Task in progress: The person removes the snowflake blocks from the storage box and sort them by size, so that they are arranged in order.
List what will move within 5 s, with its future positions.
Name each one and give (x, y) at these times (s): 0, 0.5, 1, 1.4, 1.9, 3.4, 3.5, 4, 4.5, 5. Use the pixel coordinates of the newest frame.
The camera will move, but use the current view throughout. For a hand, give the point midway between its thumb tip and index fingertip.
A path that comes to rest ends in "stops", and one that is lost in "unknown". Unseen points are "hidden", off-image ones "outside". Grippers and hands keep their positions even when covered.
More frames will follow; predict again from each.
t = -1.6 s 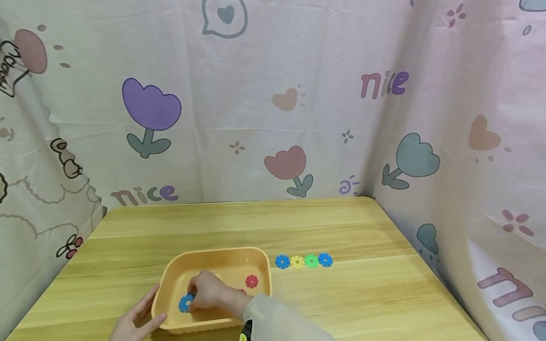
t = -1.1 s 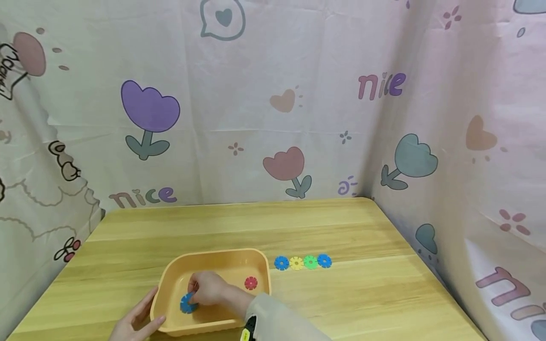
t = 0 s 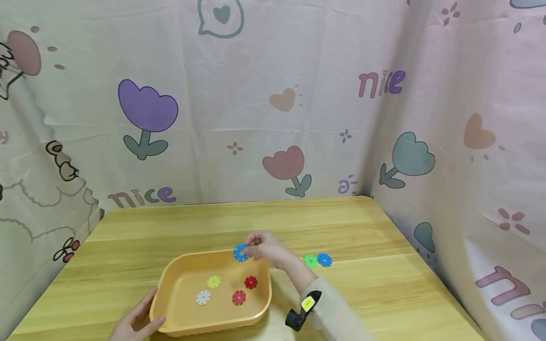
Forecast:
light blue snowflake block: (241, 253) (283, 246) (322, 247) (338, 253) (339, 257) stops
right hand: (237, 252) (280, 246) (321, 247) (337, 253) (338, 257) (286, 242) (278, 243) (244, 256) (226, 287) (226, 299)

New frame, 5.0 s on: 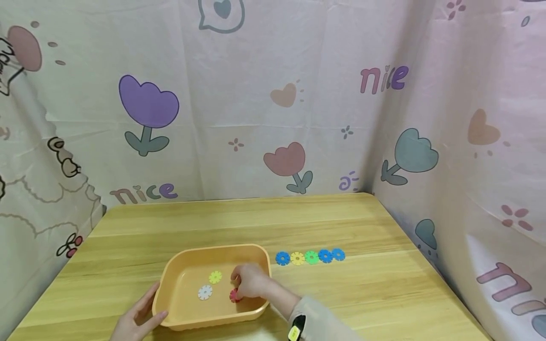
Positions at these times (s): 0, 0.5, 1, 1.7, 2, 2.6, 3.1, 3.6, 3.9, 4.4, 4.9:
red snowflake block: (235, 296) (233, 297) (230, 292) (261, 257) (291, 252) (336, 248) (351, 248) (351, 253) stops
right hand: (227, 294) (227, 303) (224, 294) (256, 260) (285, 254) (333, 248) (347, 248) (348, 253) (349, 254) (347, 245) (308, 237)

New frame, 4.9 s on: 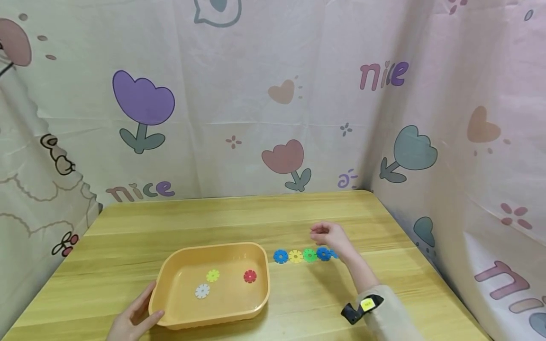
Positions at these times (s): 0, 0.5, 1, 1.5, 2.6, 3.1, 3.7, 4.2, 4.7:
lime-yellow snowflake block: (212, 276) (212, 276) (212, 276) (211, 276) (217, 272) (242, 251) (307, 243) (350, 242) (360, 249)
right hand: (306, 235) (252, 244) (210, 265) (203, 274) (213, 274) (237, 253) (305, 244) (350, 244) (360, 251)

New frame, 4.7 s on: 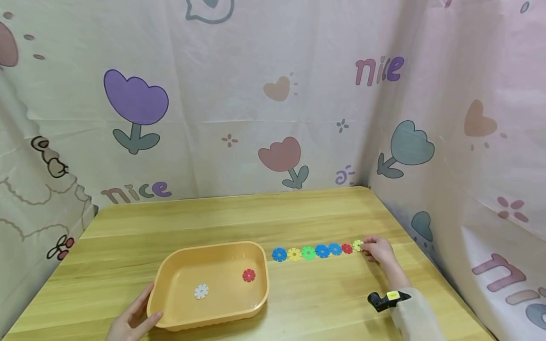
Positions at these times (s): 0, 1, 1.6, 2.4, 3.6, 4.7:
right hand: (359, 248) (359, 245) (332, 231) (249, 246) (190, 290) (197, 295)

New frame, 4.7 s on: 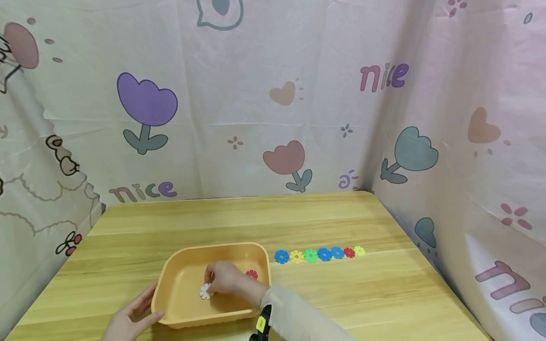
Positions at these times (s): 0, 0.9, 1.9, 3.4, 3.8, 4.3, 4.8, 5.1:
white snowflake block: (206, 291) (263, 247) (359, 243) (370, 250) stops
right hand: (201, 293) (258, 248) (356, 243) (369, 239) (338, 229) (294, 239) (248, 256) (229, 269)

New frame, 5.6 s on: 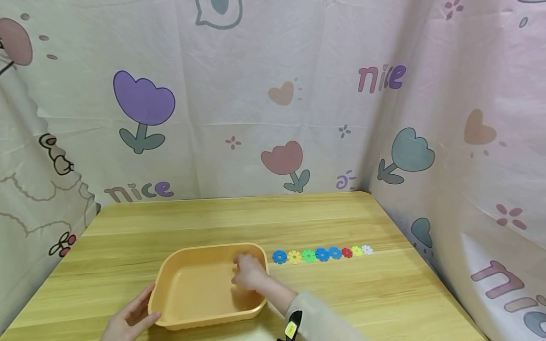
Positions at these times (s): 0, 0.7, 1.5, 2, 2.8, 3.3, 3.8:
red snowflake block: (246, 283) (243, 291) (231, 291) (227, 288) (281, 254) (347, 246) (381, 243)
right hand: (227, 276) (230, 284) (227, 299) (220, 294) (272, 256) (344, 245) (376, 243)

